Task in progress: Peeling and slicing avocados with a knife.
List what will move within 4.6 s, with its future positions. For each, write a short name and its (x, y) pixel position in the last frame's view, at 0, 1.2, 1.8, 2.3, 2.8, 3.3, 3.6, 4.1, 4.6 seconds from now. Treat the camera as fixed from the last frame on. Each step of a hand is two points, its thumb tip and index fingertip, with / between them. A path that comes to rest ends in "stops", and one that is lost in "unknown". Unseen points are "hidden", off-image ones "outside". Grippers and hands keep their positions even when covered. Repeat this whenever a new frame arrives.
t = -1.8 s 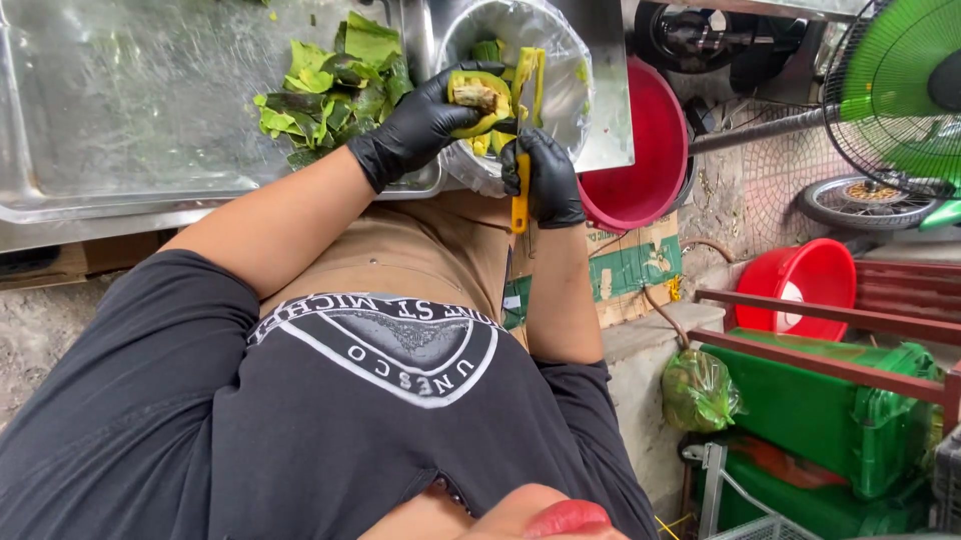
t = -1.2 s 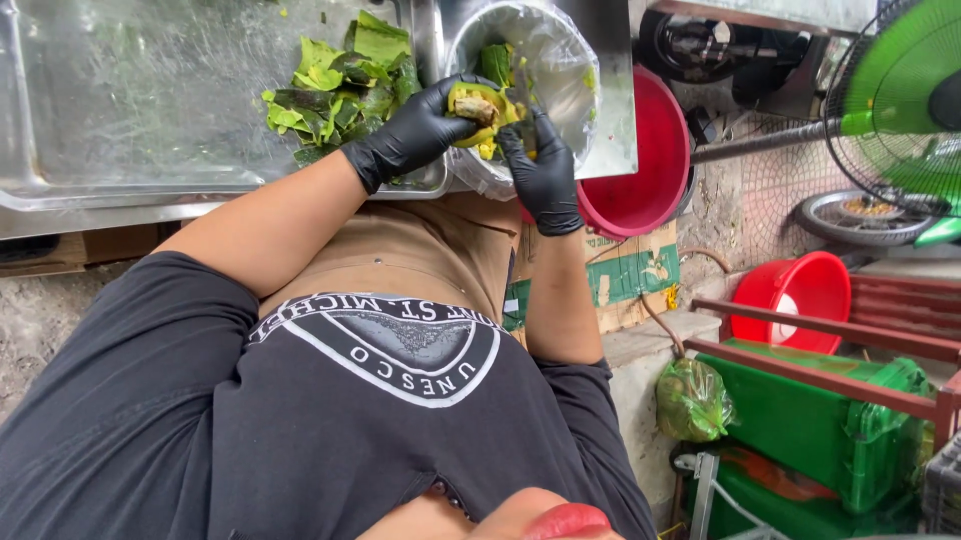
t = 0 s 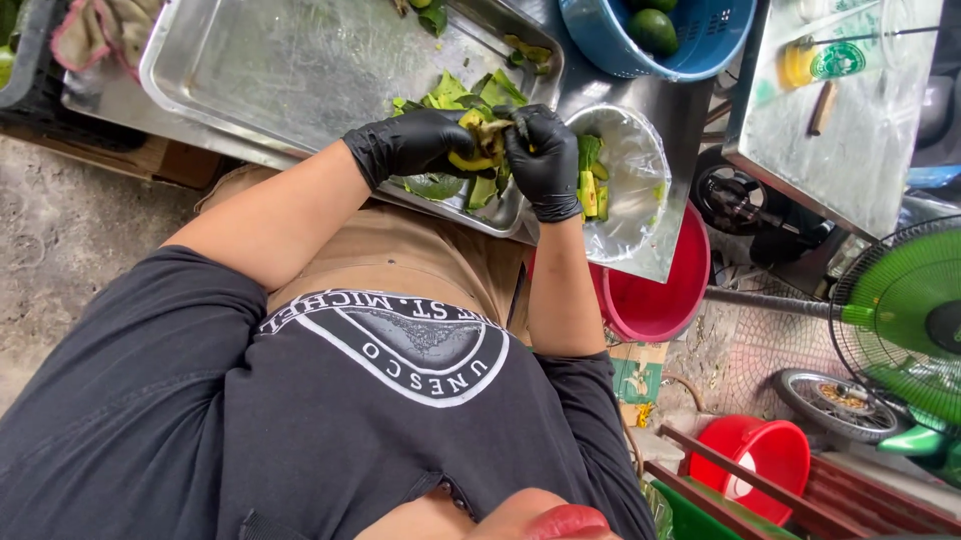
yellow-handled knife: (522, 132) (540, 101) (514, 141) (647, 215) (669, 277) (654, 280) (655, 286) (651, 285) (599, 195)
peeled avocado piece: (473, 139) (459, 88) (443, 44) (582, 106) (581, 187) hidden hidden hidden hidden
brown avocado pit: (494, 131) (508, 86) (499, 133) (492, 168) stops
left hand: (476, 148)/(490, 140) (447, 76)/(474, 74) (423, 43)/(447, 18) (578, 126)/(592, 102) (587, 175)/(593, 171) (577, 205)/(587, 206) (569, 219)/(576, 207) (591, 195)/(594, 191) (458, 90)/(484, 93)
right hand: (505, 130)/(497, 118) (507, 100)/(507, 93) (481, 129)/(504, 93) (637, 206)/(639, 184) (657, 268)/(663, 256) (641, 274)/(648, 263) (640, 280)/(648, 270) (635, 280)/(643, 266) (580, 201)/(589, 179)

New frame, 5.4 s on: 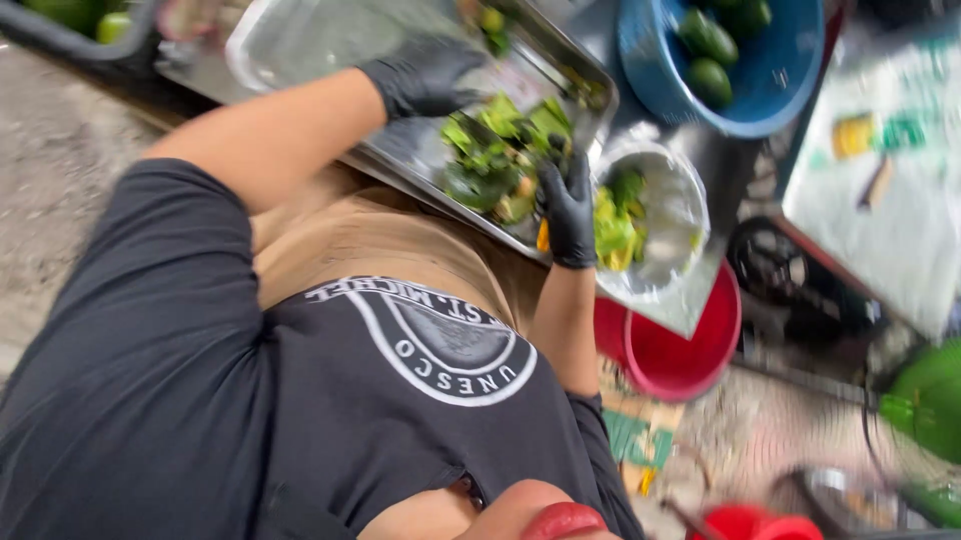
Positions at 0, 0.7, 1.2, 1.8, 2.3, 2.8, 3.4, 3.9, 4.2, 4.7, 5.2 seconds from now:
yellow-handled knife: (553, 202) (568, 181) (543, 170) (537, 170) (548, 187) (572, 170) (544, 166) (566, 171) (524, 181) (508, 163) (523, 154)
long green avocado: hidden hidden hidden outside (501, 83) (530, 145) (527, 179) (483, 99) (517, 138) (535, 148) (541, 150)
right hand: (544, 167)/(557, 142) (554, 165)/(560, 142) (526, 173)/(531, 146) (552, 158)/(527, 146) (581, 166)/(553, 149) (558, 178)/(574, 139) (544, 173)/(548, 153) (568, 173)/(580, 149) (540, 176)/(536, 145) (516, 162)/(511, 160) (526, 156)/(521, 157)

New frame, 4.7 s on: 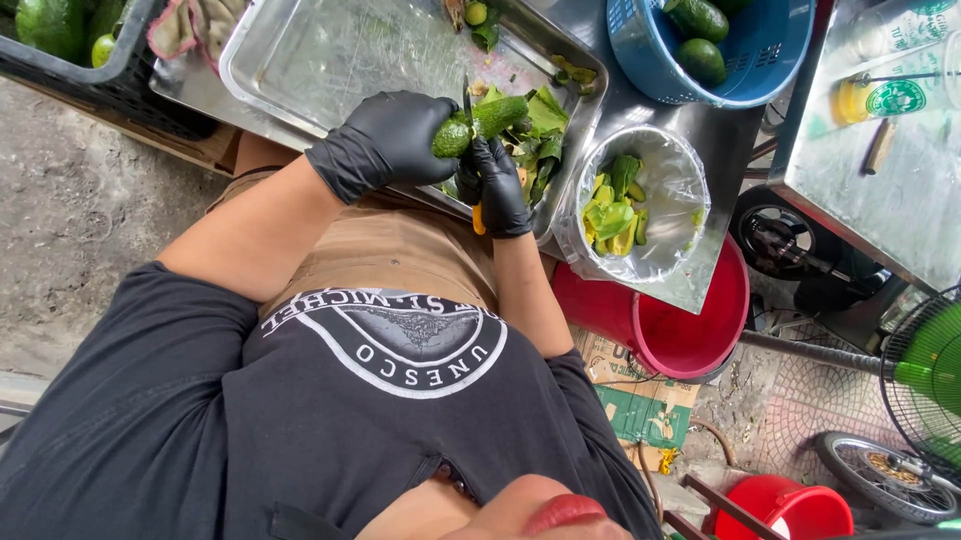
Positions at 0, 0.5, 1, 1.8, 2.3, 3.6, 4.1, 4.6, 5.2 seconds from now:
yellow-handled knife: (471, 147) (486, 136) (482, 144) (528, 162) hidden (512, 160) (499, 144) (492, 134) (511, 142)
long green avocado: (478, 123) (481, 123) (478, 130) (290, 52) stops
narrow avocado half: hidden hidden hidden hidden hidden (447, 39) (478, 80) (473, 83) (481, 93)
left hand: (451, 167)/(446, 119) (465, 168)/(465, 102) (449, 164)/(458, 94) (443, 76)/(419, 48) unknown
right hand: (479, 145)/(474, 144) (489, 137)/(484, 139) (490, 134)/(476, 144) (505, 150)/(518, 128) (421, 143)/(414, 124) (510, 158)/(516, 123) (496, 166)/(511, 115) (497, 150)/(510, 110) (517, 144)/(509, 118)

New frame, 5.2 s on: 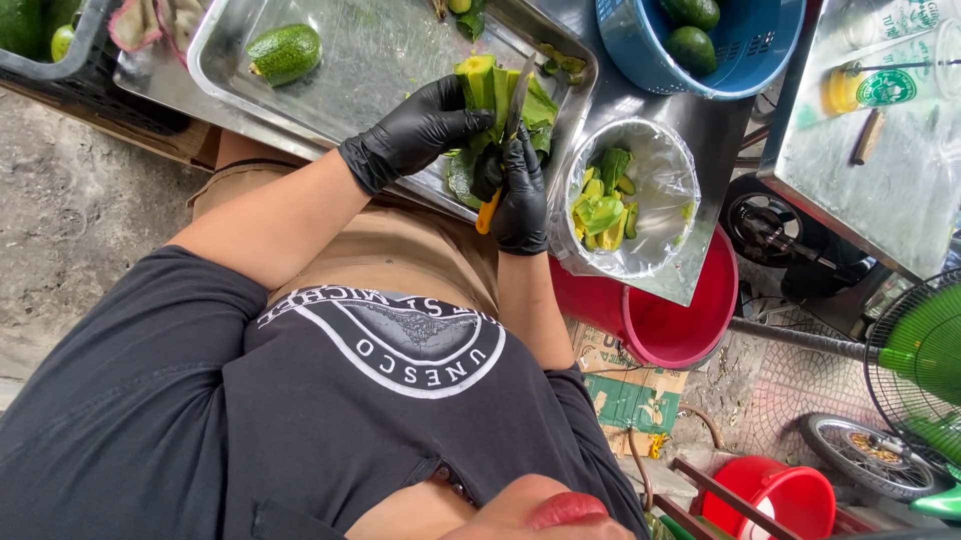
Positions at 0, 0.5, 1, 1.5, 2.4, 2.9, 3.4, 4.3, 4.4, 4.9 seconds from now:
yellow-handled knife: (508, 143) (504, 153) (516, 155) (518, 146) (535, 156) (569, 166) (569, 169) (541, 170) (531, 173) (610, 239)
narrow avocado half: (478, 93) (475, 111) (472, 98) (471, 109) (485, 133) (476, 99) (494, 108) (497, 84) (526, 93) (621, 178)
wide avocado peel: hidden hidden hidden hidden (512, 129) (517, 123) (527, 129) (463, 145) stops
left hand: (479, 116)/(496, 90) (482, 106)/(497, 74) (459, 93)/(488, 67) (488, 119)/(487, 62) (486, 120)/(502, 117) (475, 105)/(503, 68) (493, 119)/(508, 94) (492, 121)/(518, 47) (515, 134)/(549, 65) (626, 170)/(634, 164)
right hand: (514, 145)/(505, 119) (521, 148)/(497, 153) (534, 150)/(521, 175) (497, 137)/(499, 135) (514, 137)/(523, 130) (554, 148)/(560, 146) (551, 145)/(563, 141) (545, 158)/(561, 114) (536, 168)/(558, 124) (618, 217)/(640, 190)

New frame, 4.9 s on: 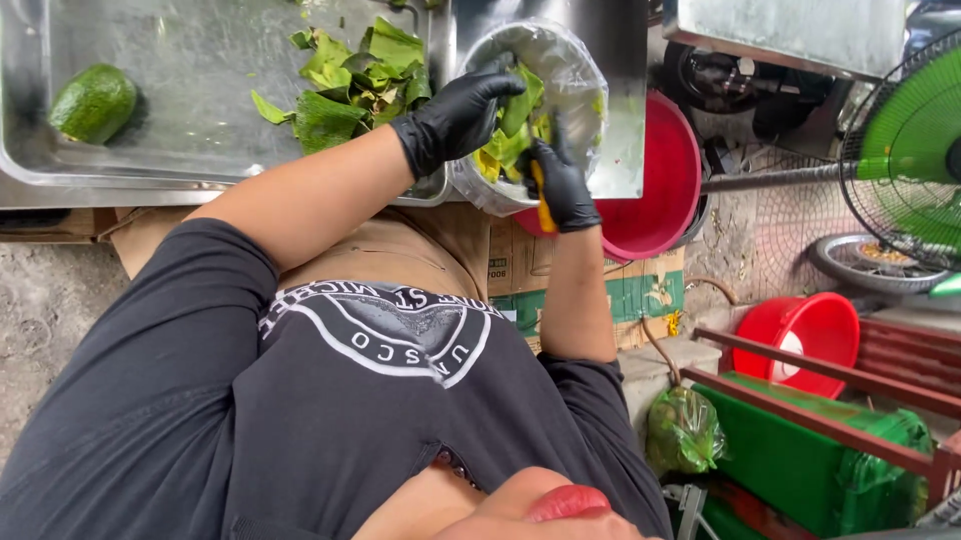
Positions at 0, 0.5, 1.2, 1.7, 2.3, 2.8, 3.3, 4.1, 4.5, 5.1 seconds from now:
yellow-handled knife: (538, 168) (554, 125) (396, 120) (371, 110) (407, 104) (405, 121) (370, 75) (378, 113) (338, 130) (370, 108)
long green avocado: (93, 104) (136, 64) outside (325, 96) (302, 88) (267, 35) (323, 88) (281, 62) (234, 32) (273, 53)
left hand: (519, 88)/(530, 77) (384, 36)/(377, 13) (261, 25)/outside (364, 130)/(342, 70) (341, 130)/(324, 64) (244, 24)/(290, 21) (343, 124)/(336, 61) (323, 98)/(281, 21) (247, 33)/outside (312, 95)/outside
right hand: (537, 142)/(553, 104) (551, 148)/(585, 92) (401, 130)/(394, 70) (382, 125)/(376, 66) (403, 102)/(395, 72) (395, 112)/(385, 66) (359, 100)/(357, 42) (424, 140)/(375, 96) (360, 158)/(319, 110) (410, 141)/(373, 79)

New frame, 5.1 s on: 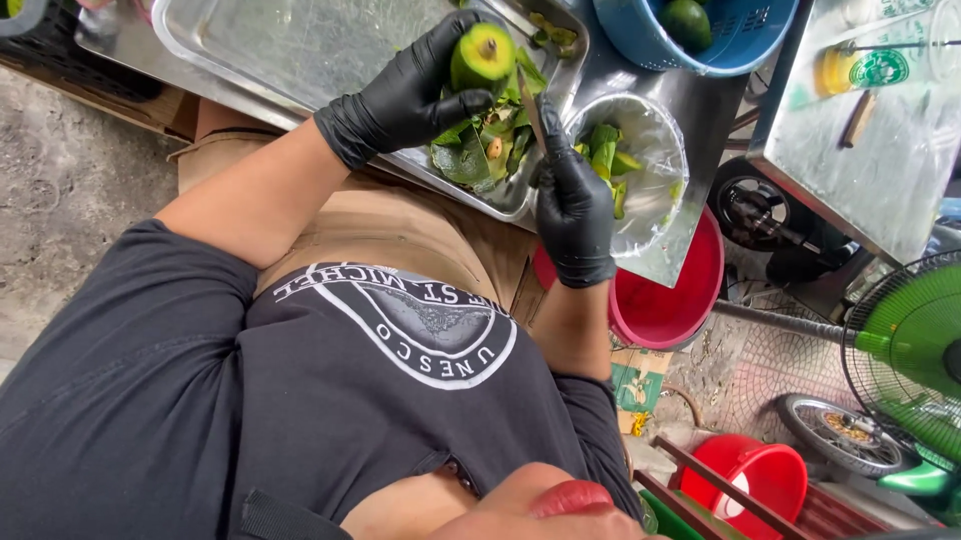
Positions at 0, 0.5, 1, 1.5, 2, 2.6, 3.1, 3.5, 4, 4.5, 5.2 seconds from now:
yellow-handled knife: (538, 132) (517, 148) (516, 158) (505, 132) (541, 130) (519, 124) (514, 123) (500, 123) (519, 125) (521, 134) (528, 117)
long green avocado: (482, 62) (489, 81) (470, 50) (486, 81) (489, 106) (471, 61) (481, 83) (469, 67) (479, 76) (464, 73) (463, 91)
left hand: (485, 104)/(489, 20) (496, 123)/(499, 46) (466, 62)/outside (484, 116)/(483, 42) (478, 104)/(498, 65) (460, 59)/(473, 30) (480, 97)/(480, 42) (470, 92)/(468, 33) (454, 55)/(499, 52) (474, 75)/(482, 52) (461, 75)/(482, 53)
right hand: (550, 169)/(560, 112) (543, 197)/(531, 133) (504, 170)/(514, 124) (497, 148)/(527, 102) (546, 142)/(552, 108) (508, 134)/(533, 90) (503, 134)/(522, 95) (494, 138)/(513, 97) (522, 128)/(532, 95) (515, 128)/(528, 100) (493, 110)/(497, 97)

